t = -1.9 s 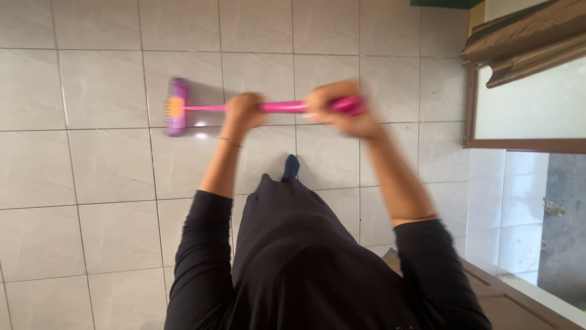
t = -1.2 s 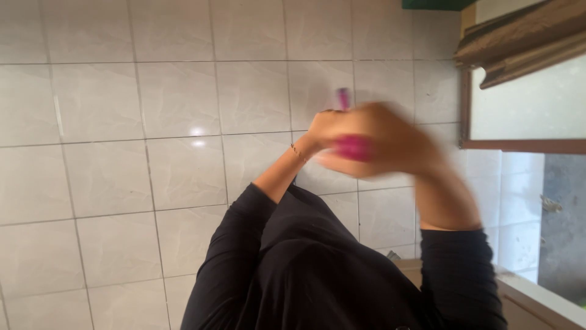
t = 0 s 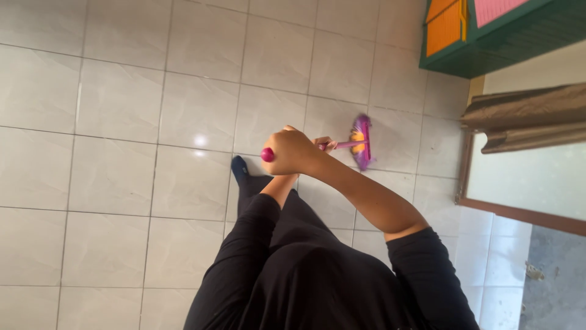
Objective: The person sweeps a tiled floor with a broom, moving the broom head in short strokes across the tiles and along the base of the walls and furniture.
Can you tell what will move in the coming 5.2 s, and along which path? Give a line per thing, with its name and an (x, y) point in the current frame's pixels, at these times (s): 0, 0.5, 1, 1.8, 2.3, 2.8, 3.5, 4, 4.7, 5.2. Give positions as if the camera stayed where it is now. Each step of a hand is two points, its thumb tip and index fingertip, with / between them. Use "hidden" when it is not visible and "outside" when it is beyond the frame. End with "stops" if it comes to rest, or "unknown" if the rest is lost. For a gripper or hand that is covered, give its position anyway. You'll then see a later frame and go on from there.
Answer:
pink broom with purple and orange bristles: (326, 146) (204, 72) (280, 77) (244, 52) (251, 52) (298, 63) (197, 22) (344, 18) outside outside
left hand: (335, 147)/(325, 152) (218, 80)/(217, 81) (289, 94)/(295, 89) (259, 76)/(257, 77) (264, 79)/(276, 73) (312, 86)/(318, 81) (210, 47)/(211, 50) (368, 53)/(374, 49) (259, 13)/(256, 15) (353, 26)/(363, 21)
right hand: (270, 156)/(279, 158) (253, 63)/(260, 63) (318, 48)/(331, 58) (309, 12)/(313, 13) (281, 22)/(291, 24) (247, 66)/(261, 60) (252, 9)/(255, 14) (321, 3)/(340, 3) outside outside

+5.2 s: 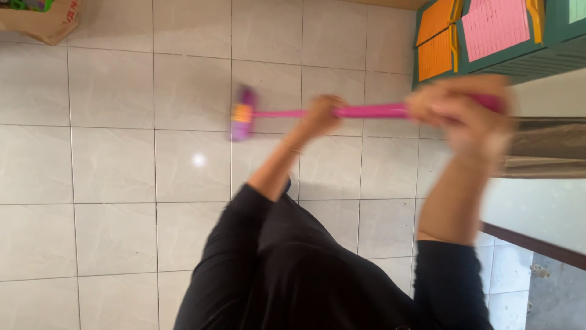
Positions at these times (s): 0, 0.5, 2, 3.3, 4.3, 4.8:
pink broom with purple and orange bristles: (341, 112) (344, 122) (327, 33) (337, 62) outside outside
left hand: (336, 115)/(346, 110) (366, 125)/(366, 122) (351, 72)/(346, 68) (340, 82)/(339, 84) (265, 20)/(275, 12) (292, 17)/(295, 14)
right hand: (451, 107)/(443, 122) (321, 144)/(351, 145) (296, 8)/(310, 23) (268, 70)/(282, 70) outside outside

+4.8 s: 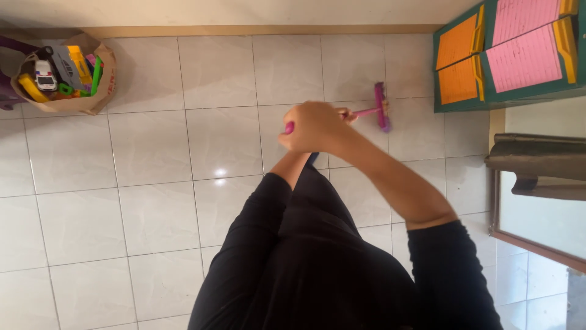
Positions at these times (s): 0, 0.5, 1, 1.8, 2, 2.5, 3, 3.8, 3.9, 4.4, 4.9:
pink broom with purple and orange bristles: (352, 115) (240, 86) (362, 80) (339, 43) (262, 47) (336, 26) (399, 21) (243, 3) outside outside outside
left hand: (345, 126)/(348, 123) (239, 91)/(237, 93) (354, 98)/(356, 98) (332, 70)/(334, 63) (263, 66)/(264, 57) (325, 57)/(332, 44) (385, 34)/(390, 37) (253, 25)/(250, 26) (289, 15)/(287, 16) outside (232, 6)/(230, 10)
right hand: (289, 137)/(305, 135) (306, 65)/(302, 74) (424, 46)/(423, 63) outside outside/(341, 4) outside (342, 20)/(364, 16) outside outside outside outside

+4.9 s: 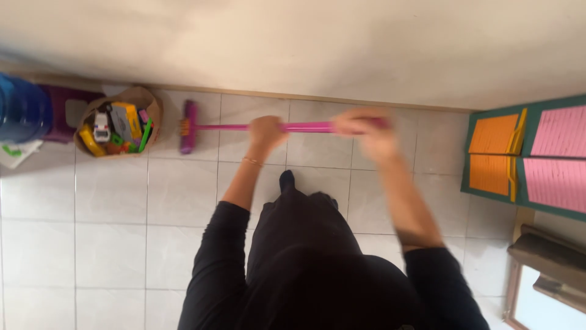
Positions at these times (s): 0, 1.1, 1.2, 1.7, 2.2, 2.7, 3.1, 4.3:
pink broom with purple and orange bristles: (278, 127) (546, 208) (548, 221) (583, 318) (583, 238) outside (578, 215) (543, 304)
left hand: (282, 129)/(281, 131) (502, 197)/(497, 198) (509, 212)/(504, 212) (531, 309)/(519, 304) (542, 237)/(534, 235) (531, 200)/(518, 196) (525, 212)/(515, 207) (495, 299)/(491, 295)
right hand: (354, 122)/(344, 122) outside outside outside outside outside outside outside

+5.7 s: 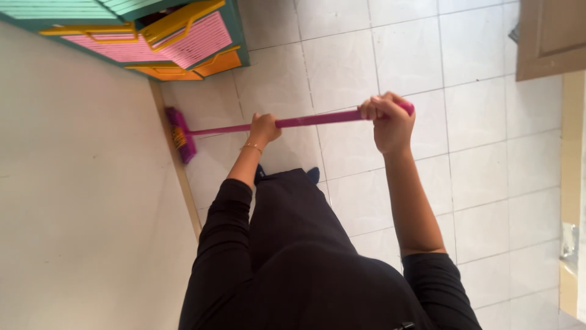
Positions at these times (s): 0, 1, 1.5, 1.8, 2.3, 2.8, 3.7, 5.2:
pink broom with purple and orange bristles: (278, 124) (284, 125) (405, 90) (449, 124) (443, 81) (517, 209) (514, 199) (509, 100)
left hand: (279, 123)/(279, 129) (279, 124)/(276, 125) (401, 78)/(388, 84) (410, 117)/(402, 124) (419, 81)/(415, 80) (467, 221)/(464, 217) (468, 215)/(462, 204) (451, 109)/(448, 106)
right hand: (387, 100)/(386, 113) (377, 99)/(376, 110) (423, 145)/(451, 153) outside (443, 144)/(478, 151) outside outside outside

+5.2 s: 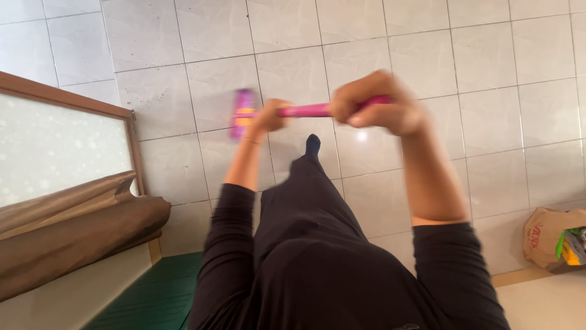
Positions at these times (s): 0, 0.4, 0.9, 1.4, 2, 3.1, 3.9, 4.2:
pink broom with purple and orange bristles: (287, 112) (274, 77) (368, 19) (271, 47) outside outside outside outside
left hand: (287, 114)/(285, 117) (285, 84)/(277, 90) (390, 59)/(390, 55) (271, 63)/(263, 66) (394, 16)/(395, 11) outside outside/(280, 7) outside
right hand: (361, 124)/(361, 124) (370, 66)/(357, 76) (346, 10)/outside (347, 35)/(341, 43) outside outside outside outside

